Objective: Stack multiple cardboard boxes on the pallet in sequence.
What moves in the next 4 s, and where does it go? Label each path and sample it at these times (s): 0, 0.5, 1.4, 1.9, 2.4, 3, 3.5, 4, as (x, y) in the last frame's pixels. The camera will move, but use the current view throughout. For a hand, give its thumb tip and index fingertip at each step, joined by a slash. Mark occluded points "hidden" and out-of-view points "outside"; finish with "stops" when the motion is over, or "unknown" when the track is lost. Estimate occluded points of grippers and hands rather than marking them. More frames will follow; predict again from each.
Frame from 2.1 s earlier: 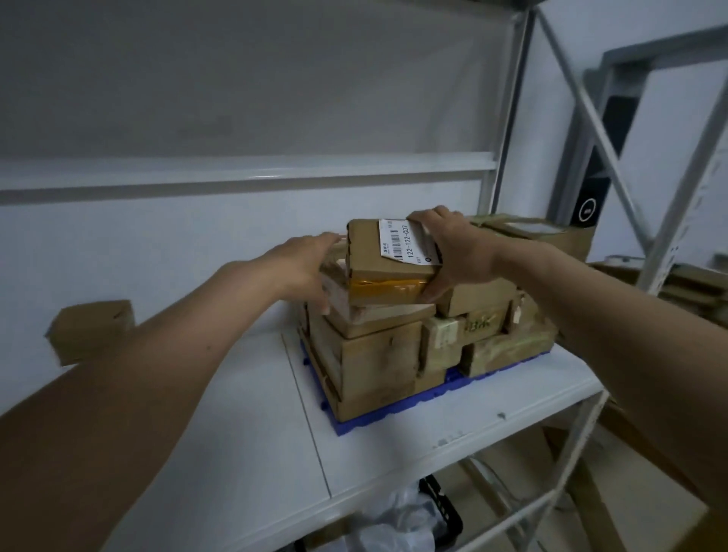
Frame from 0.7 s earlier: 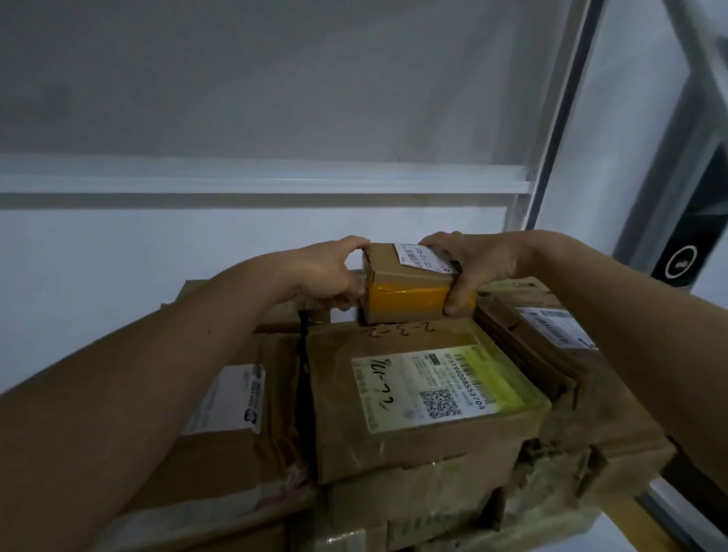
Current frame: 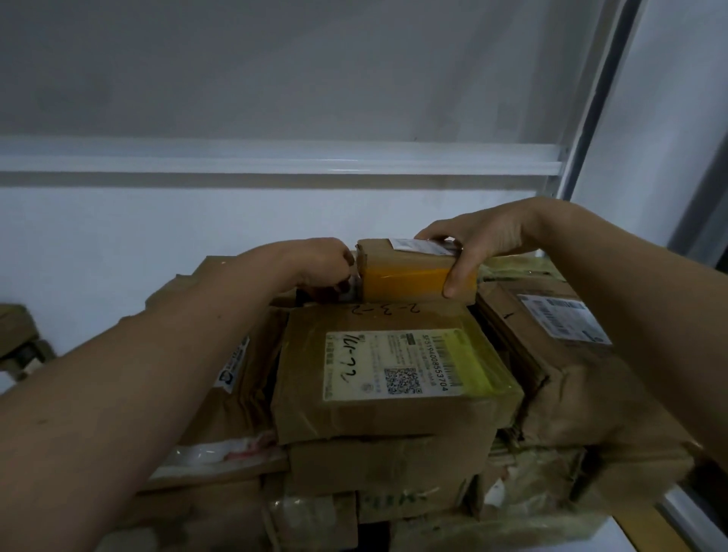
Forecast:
small cardboard box with orange tape: (415, 270) (421, 277) (386, 283) stops
left hand: (345, 284)/(351, 279) (382, 251)/(367, 270) (209, 272)/(188, 242) outside outside outside outside outside
right hand: (447, 298)/(416, 253) (435, 290)/(409, 259) (285, 269)/(281, 220) outside outside outside outside outside

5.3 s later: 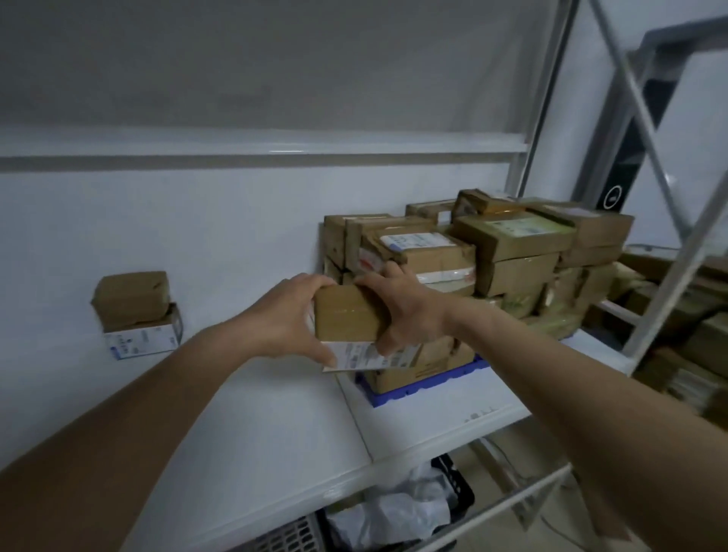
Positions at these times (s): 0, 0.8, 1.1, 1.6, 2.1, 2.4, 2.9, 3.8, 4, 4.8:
small cardboard box with pale diamond sticker: (362, 327) (433, 194) (440, 186) (438, 206) (430, 175) (402, 171) (384, 200) (386, 206) (383, 204) (390, 201)
left hand: (343, 366)/(341, 289) (438, 202)/(419, 177) (439, 185)/(428, 157) (435, 205)/(422, 176) (431, 148)/(428, 163) (399, 143)/(395, 165) (387, 178)/(379, 193) (382, 189)/(372, 200) (371, 200)/(354, 197) (299, 304)/(267, 306)
right hand: (372, 350)/(349, 281) (484, 202)/(489, 154) (479, 185)/(479, 157) (475, 181)/(468, 170) (474, 162)/(464, 152) (436, 156)/(427, 152) (391, 175)/(393, 181) (393, 190)/(392, 179) (391, 201)/(379, 186) (318, 281)/(293, 257)

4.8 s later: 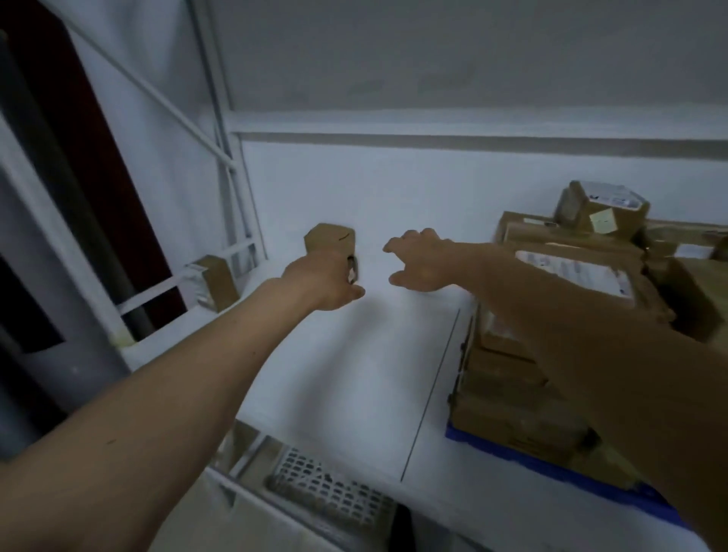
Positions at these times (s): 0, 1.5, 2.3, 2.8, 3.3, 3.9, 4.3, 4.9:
small cardboard box with handwritten label: (212, 283) (212, 283) (229, 282) (273, 294) (338, 271) (463, 205) (500, 185) (519, 188)
left hand: (363, 288)/(344, 279) (193, 311)/(183, 292) (206, 314)/(216, 278) (240, 330)/(266, 276) (300, 323)/(324, 268) (439, 256)/(444, 195) (508, 195)/(513, 179) (513, 169)/(514, 180)
right hand: (389, 274)/(385, 243) (203, 303)/(235, 272) (222, 280)/(246, 268) (274, 282)/(283, 278) (341, 249)/(338, 263) (475, 176)/(463, 206) (514, 159)/(504, 191) (573, 171)/(584, 183)

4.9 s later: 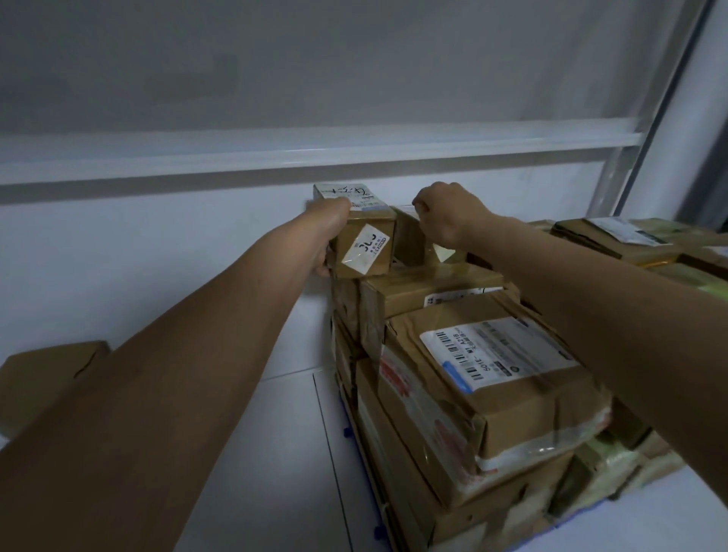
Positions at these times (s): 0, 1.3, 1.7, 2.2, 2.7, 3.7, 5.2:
small cardboard box with pale diamond sticker: (423, 237) (436, 234) (446, 237) (443, 238) (447, 238) (473, 239) (473, 239)
small cardboard box with handwritten label: (355, 229) (385, 240) (387, 240) (381, 240) (389, 238) (400, 243) hidden
left hand: (343, 208)/(351, 223) (370, 226)/(358, 229) (388, 228)/(373, 225) (384, 216)/(360, 222) (399, 220)/(386, 234) (382, 214)/(365, 231) outside
right hand: (416, 203)/(422, 213) (422, 240)/(431, 215) (444, 224)/(450, 224) (415, 213)/(433, 226) (435, 220)/(442, 215) (435, 214)/(442, 203) (60, 522)/(78, 461)

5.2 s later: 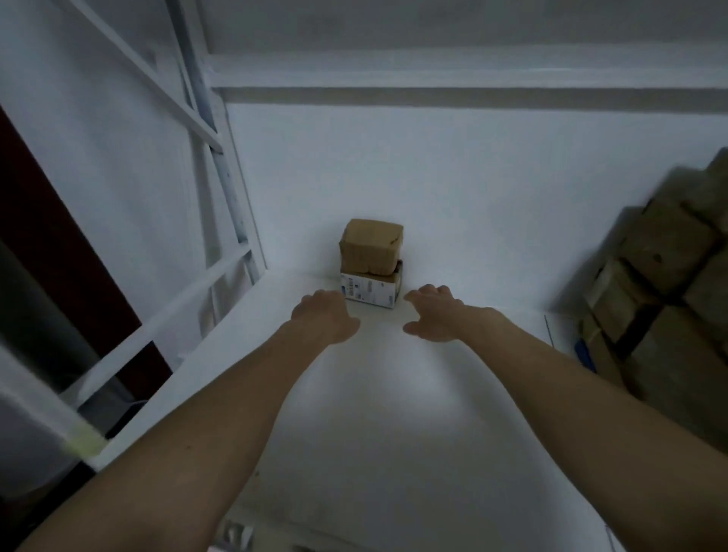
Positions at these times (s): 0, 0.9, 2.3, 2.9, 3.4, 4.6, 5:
crumpled cardboard box with 5003 label: (371, 246) (381, 240) outside hidden outside outside outside
left hand: (357, 318)/(336, 299) (376, 260)/(355, 236) unknown
right hand: (404, 324)/(407, 295) (370, 265)/(391, 252) unknown

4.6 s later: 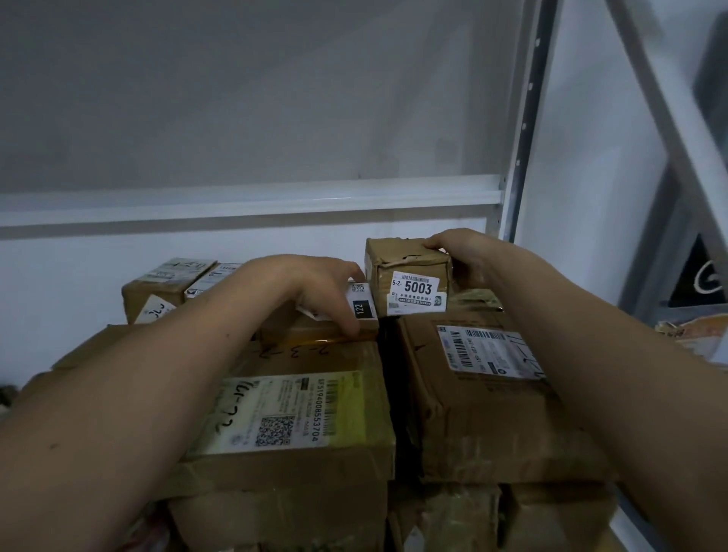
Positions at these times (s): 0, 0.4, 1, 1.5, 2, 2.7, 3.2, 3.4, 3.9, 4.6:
crumpled cardboard box with 5003 label: (408, 277) (411, 276) (388, 279) stops
left hand: (358, 331)/(366, 276) (397, 283)/(366, 264) (276, 277)/(263, 253) outside outside outside outside outside outside outside
right hand: (425, 246)/(426, 257) (420, 238)/(424, 256) (293, 255)/(294, 232) outside outside outside outside outside outside outside

